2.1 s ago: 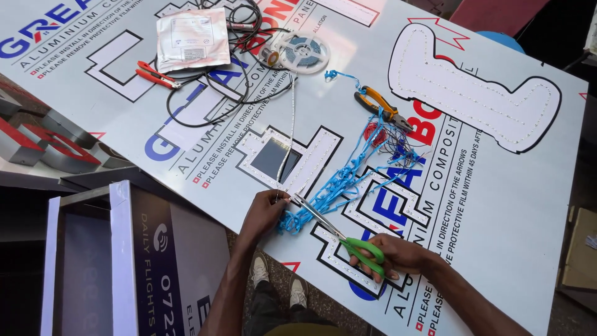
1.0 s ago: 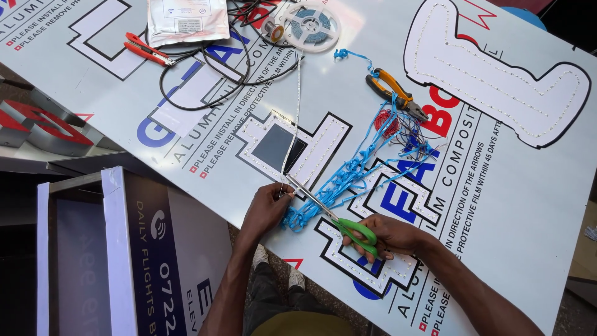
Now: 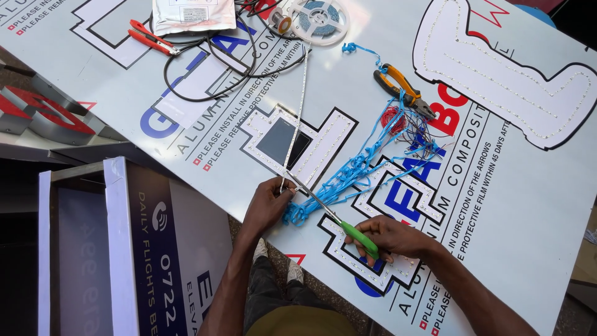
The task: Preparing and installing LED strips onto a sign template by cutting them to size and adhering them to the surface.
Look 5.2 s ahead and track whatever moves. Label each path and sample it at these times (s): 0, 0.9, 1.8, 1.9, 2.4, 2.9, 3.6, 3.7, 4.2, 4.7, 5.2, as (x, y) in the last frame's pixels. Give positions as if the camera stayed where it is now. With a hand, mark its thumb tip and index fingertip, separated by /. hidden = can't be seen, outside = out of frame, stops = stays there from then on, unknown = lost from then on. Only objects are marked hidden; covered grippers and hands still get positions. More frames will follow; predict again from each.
green-handled scissors: (343, 226) (365, 214) (423, 213) (449, 237) (446, 250) stops
white LED strip: (286, 164) (317, 123) (290, 171) (288, 181) (282, 178) (276, 156) (284, 190) (290, 194) (298, 191) (289, 166) (278, 194)
tangled bunch of blue backing tape: (342, 177) (342, 177) (342, 177) (342, 177) (342, 177) (342, 177) (342, 177) (342, 177) (342, 177) (388, 198) outside
left hand: (292, 189)/(295, 189) (310, 180)/(294, 172) (288, 203)/(296, 202) (286, 207)/(292, 206) (282, 198)/(284, 206) (284, 197)/(294, 194) (272, 184)/(285, 163) (289, 200)/(303, 186) (299, 186)/(297, 187) (289, 166)/(289, 163) (321, 195)/(325, 188)
right hand: (357, 238)/(354, 247) (371, 229)/(355, 228) (420, 240)/(436, 223) (444, 257)/(463, 242) (339, 218)/(343, 202) (293, 200)/(294, 202) (304, 195)/(300, 205) (300, 192)/(296, 202) (299, 202)/(302, 213) (423, 212)/(405, 211) outside

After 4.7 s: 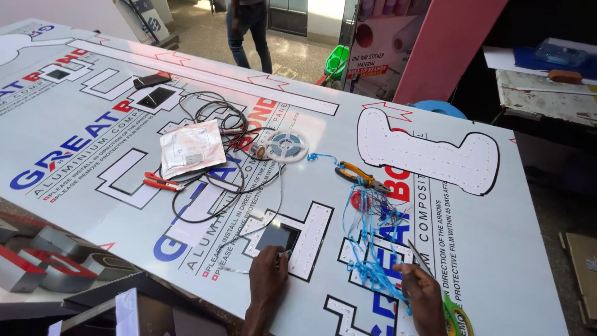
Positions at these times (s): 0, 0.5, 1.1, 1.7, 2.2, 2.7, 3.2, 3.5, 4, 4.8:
green-handled scissors: (446, 301) (446, 301) (444, 311) outside (572, 287) (557, 167) (488, 112) (448, 93) (407, 79) (335, 86)
white LED strip reel: (285, 146) (285, 146) (285, 146) (285, 146) (285, 146) (285, 146) (285, 146) (285, 146) (285, 146) (310, 145)
white LED strip: (285, 253) (280, 278) (281, 283) (457, 310) (538, 286) (540, 171) (487, 125) (446, 111) (418, 88) (359, 101)
tangled bunch of blue backing tape: (375, 261) (514, 146) (430, 188) stops
short curl of blue backing tape: hidden hidden hidden hidden hidden hidden hidden hidden (413, 91) (350, 91)
left hand: (285, 253)/(284, 251) (317, 271)/(319, 263) (311, 278)/(316, 266) (464, 322)/(469, 319) (568, 301)/(573, 286) (561, 167)/(557, 161) (490, 129)/(484, 127) (450, 112)/(450, 109) (422, 76)/(417, 78) (327, 122)/(324, 133)
right hand: (403, 262)/(390, 266) (514, 188)/(517, 162) (437, 312)/(439, 295) outside (562, 282)/(553, 280) (548, 167)/(545, 168) (483, 110)/(481, 113) (439, 89)/(438, 90) (403, 80)/(399, 85) (333, 90)/(329, 97)

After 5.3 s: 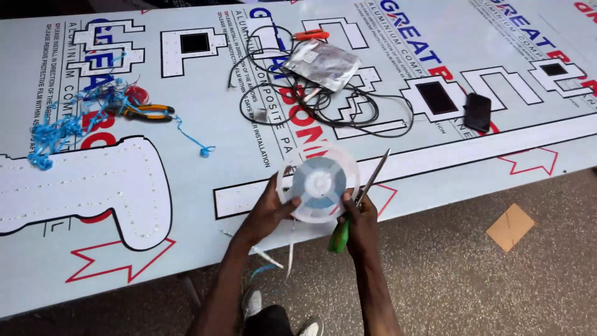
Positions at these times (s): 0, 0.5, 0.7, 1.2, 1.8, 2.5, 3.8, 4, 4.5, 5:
green-handled scissors: (350, 215) (455, 187) (475, 167) (532, 140) (543, 128) (513, 109) (520, 110) (525, 69) (519, 47) (519, 47)
white LED strip reel: (318, 183) (451, 148) (464, 131) (532, 107) (559, 86) stops
white LED strip: (266, 257) (327, 187) (374, 150) (450, 122) (498, 76) (478, 93) (505, 96) (506, 100) (520, 100) (550, 111)
black smartphone: (478, 112) (478, 112) (478, 112) (478, 112) (482, 107) (498, 96) (473, 38) stops
short curl of blue backing tape: (261, 271) (323, 243) (390, 212) (454, 157) (461, 131) (451, 121) hidden hidden hidden hidden
left hand: (302, 200)/(294, 170) (334, 163)/(339, 165) (370, 119)/(376, 114) (454, 90)/(448, 85) (513, 109)/(490, 91) (492, 96)/(477, 90) (521, 96)/(504, 91) (524, 97)/(499, 92) (524, 101)/(519, 102) (538, 100)/(535, 101)
right hand: (346, 194)/(344, 193) (472, 160)/(468, 162) (489, 142)/(486, 145) (550, 119)/(552, 121) (565, 100)/(561, 99) (521, 85)/(518, 89) (543, 82)/(531, 80) (547, 47)/(543, 51) (530, 96)/(523, 101) (573, 89)/(563, 82)

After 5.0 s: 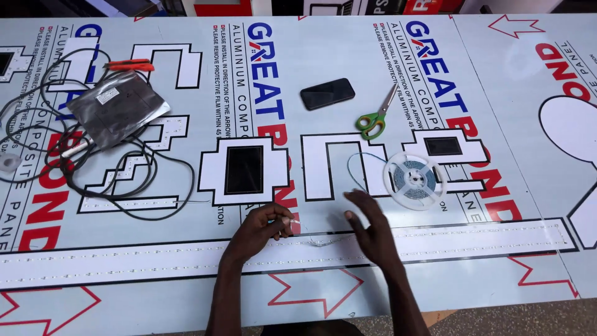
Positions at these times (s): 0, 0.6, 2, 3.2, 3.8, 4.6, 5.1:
white LED strip: (303, 238) (312, 211) (287, 222) (341, 194) (321, 240) (263, 238) (191, 219)
short curl of blue backing tape: hidden hidden hidden (337, 210) (322, 198) stops
left hand: (288, 220)/(294, 218) (303, 215)/(303, 198) (291, 216)/(291, 216) (321, 214)/(320, 197) (313, 241)/(314, 237) (235, 223)/(235, 219) (169, 206)/(172, 205)
right hand: (348, 212)/(344, 197) (325, 217)/(313, 213) (293, 221)/(293, 216) (381, 192)/(381, 190) (323, 247)/(313, 230) (332, 218)/(331, 209) (218, 249)/(214, 229)

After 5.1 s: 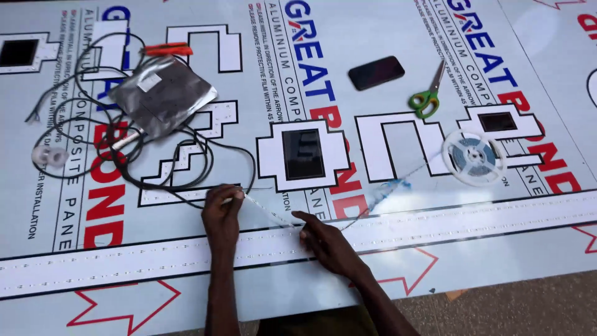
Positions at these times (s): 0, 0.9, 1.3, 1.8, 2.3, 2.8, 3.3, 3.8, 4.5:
white LED strip: (269, 212) (271, 173) (261, 157) (258, 158) (262, 161) (261, 161) (261, 161) (261, 161) (265, 165)
left hand: (243, 200)/(244, 198) (260, 162)/(262, 156) (255, 142)/(258, 138) (259, 140)/(258, 140) (262, 144)/(261, 144) (262, 144)/(261, 139) (256, 146)/(260, 140) (261, 146)/(263, 142) (262, 151)/(261, 145)
right hand: (304, 240)/(294, 221) (281, 180)/(280, 161) (268, 174)/(271, 163) (261, 185)/(263, 168) (265, 192)/(260, 177) (266, 189)/(260, 174) (267, 192)/(261, 178) (265, 187)/(260, 176) (268, 175)/(264, 175)

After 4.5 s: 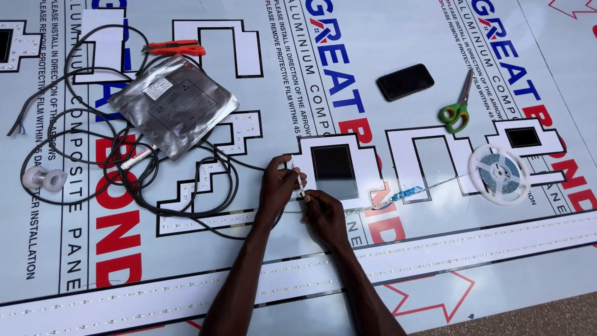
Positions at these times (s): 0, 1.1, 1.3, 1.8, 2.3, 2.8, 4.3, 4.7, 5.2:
left hand: (298, 169)/(293, 160) (294, 163)/(280, 145) (289, 157)/(276, 141) (289, 155)/(293, 151) (289, 156)/(293, 157) (290, 156)/(294, 157) (287, 160)/(291, 160) (290, 163)/(291, 161) (294, 175)/(293, 161)
right hand: (307, 197)/(301, 196) (307, 200)/(301, 201) (306, 200)/(300, 201) (304, 203)/(299, 201) (301, 204)/(297, 191) (301, 203)/(297, 192) (297, 210)/(293, 199) stops

